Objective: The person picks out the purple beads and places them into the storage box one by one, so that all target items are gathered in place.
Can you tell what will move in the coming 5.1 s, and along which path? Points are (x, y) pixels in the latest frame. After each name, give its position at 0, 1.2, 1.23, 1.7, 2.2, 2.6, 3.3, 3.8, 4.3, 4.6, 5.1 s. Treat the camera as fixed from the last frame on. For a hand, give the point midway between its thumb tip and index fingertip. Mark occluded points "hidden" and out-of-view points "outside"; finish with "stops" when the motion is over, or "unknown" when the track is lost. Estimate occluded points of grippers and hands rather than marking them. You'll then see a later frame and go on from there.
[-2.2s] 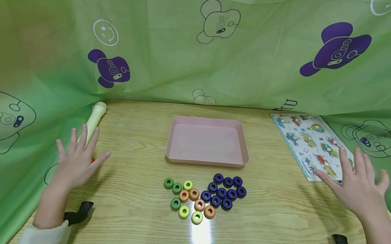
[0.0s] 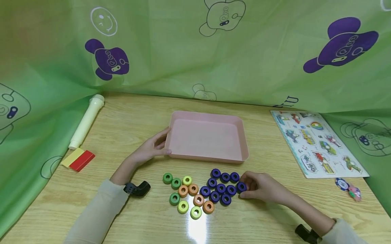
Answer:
purple ring bead: (241, 187) (205, 145) (203, 145) (192, 148) (185, 150) (179, 150) (174, 150) stops
right hand: (244, 190) (209, 148) (208, 148) (196, 150) (189, 151) (184, 151) (184, 148) (211, 147) (240, 169) (243, 177) (239, 180)

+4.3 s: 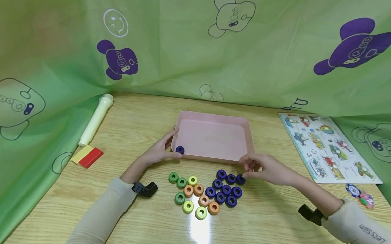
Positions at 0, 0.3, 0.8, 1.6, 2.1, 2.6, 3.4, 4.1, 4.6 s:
purple ring bead: (240, 180) (240, 180) (240, 179) (236, 166) (216, 150) (206, 150) (196, 151) (188, 151) (188, 151)
right hand: (245, 170) (249, 179) (244, 182) (240, 169) (220, 153) (210, 152) (202, 152) (194, 151) (195, 151)

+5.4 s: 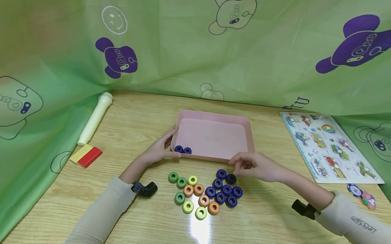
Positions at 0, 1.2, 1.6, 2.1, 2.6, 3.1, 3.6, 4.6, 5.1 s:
purple ring bead: (237, 192) (238, 193) (239, 188) (225, 157) (210, 147) (203, 151) (198, 152) stops
right hand: (236, 169) (242, 196) (243, 190) (230, 160) (214, 150) (208, 152) (205, 152) (218, 147) (248, 163)

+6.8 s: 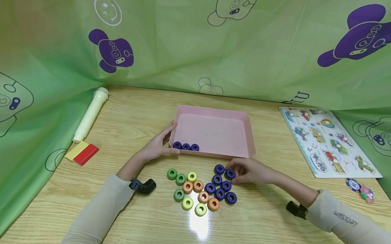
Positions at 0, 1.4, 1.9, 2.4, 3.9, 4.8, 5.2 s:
purple ring bead: (230, 174) (214, 142) (208, 147) (204, 148) stops
purple ring bead: (219, 169) (219, 169) (219, 169) (219, 169) (219, 169) (226, 168) (226, 150)
right hand: (233, 177) (217, 145) (212, 148) (208, 148) (227, 171) (230, 171) (231, 154)

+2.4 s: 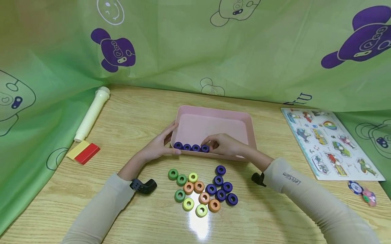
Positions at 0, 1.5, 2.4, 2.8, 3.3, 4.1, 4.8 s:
purple ring bead: (221, 170) (221, 170) (228, 169) (227, 151) (222, 143) (215, 150) (213, 149)
right hand: (210, 149) (228, 172) (231, 173) (232, 155) (227, 146) (221, 150) (222, 149)

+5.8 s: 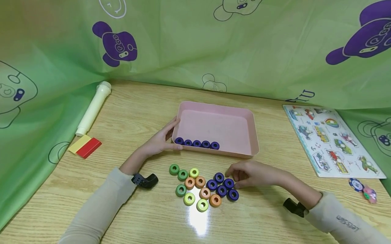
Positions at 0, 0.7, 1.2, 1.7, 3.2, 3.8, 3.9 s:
purple ring bead: (229, 183) (228, 183) (233, 156) (227, 142) (224, 147) stops
right hand: (235, 184) (233, 186) (238, 159) (231, 145) (241, 162) (238, 199) (237, 200)

